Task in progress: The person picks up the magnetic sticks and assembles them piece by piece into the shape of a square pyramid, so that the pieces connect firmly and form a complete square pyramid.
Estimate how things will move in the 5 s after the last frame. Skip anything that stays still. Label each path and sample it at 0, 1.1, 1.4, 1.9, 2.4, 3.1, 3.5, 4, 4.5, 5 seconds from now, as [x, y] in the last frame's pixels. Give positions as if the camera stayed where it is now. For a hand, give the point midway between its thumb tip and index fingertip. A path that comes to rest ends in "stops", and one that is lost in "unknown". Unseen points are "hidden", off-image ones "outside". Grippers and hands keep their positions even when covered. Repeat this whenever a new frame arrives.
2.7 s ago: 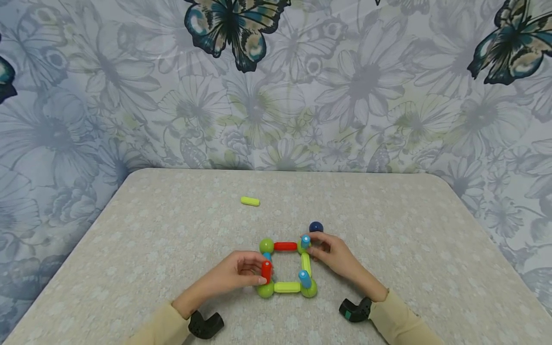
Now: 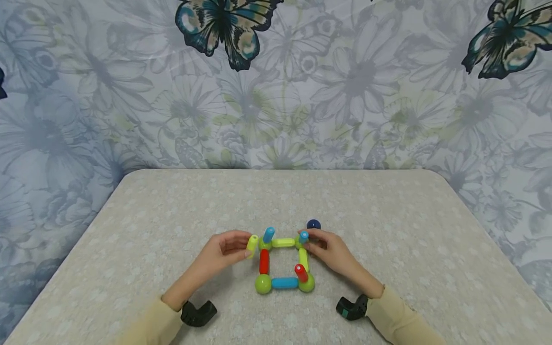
red magnetic stick: [301, 273] [299, 269] [296, 262] [296, 268] stops
lime green magnetic stick: [252, 246] [270, 270] stops
dark blue magnetic ball: [313, 226] [313, 226] [313, 226] [313, 226] [313, 226] [313, 226] [313, 226] [313, 226] [306, 227] [286, 242]
light blue magnetic stick: [304, 238] [303, 238] [303, 238] [303, 238] [297, 241] [293, 249] stops
left hand: [246, 243] [267, 268] [270, 264] [257, 238] [267, 243] [263, 253] [271, 267] stops
right hand: [295, 239] [287, 271] [284, 266] [304, 236] [288, 243] [289, 252] [283, 268] [304, 222] [298, 225] [277, 239]

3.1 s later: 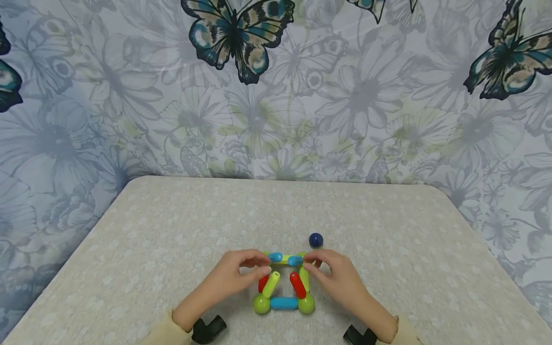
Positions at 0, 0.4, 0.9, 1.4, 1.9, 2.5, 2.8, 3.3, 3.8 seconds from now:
dark blue magnetic ball: [316, 241] [316, 241] [316, 241] [310, 241] [289, 255] [285, 267] stops
left hand: [266, 266] [273, 281] [272, 281] [272, 281] [271, 280] [271, 279] [264, 259] [271, 262] unknown
right hand: [291, 266] [285, 282] [307, 235] [301, 238] [281, 252] [275, 265] [283, 263] [284, 284] unknown

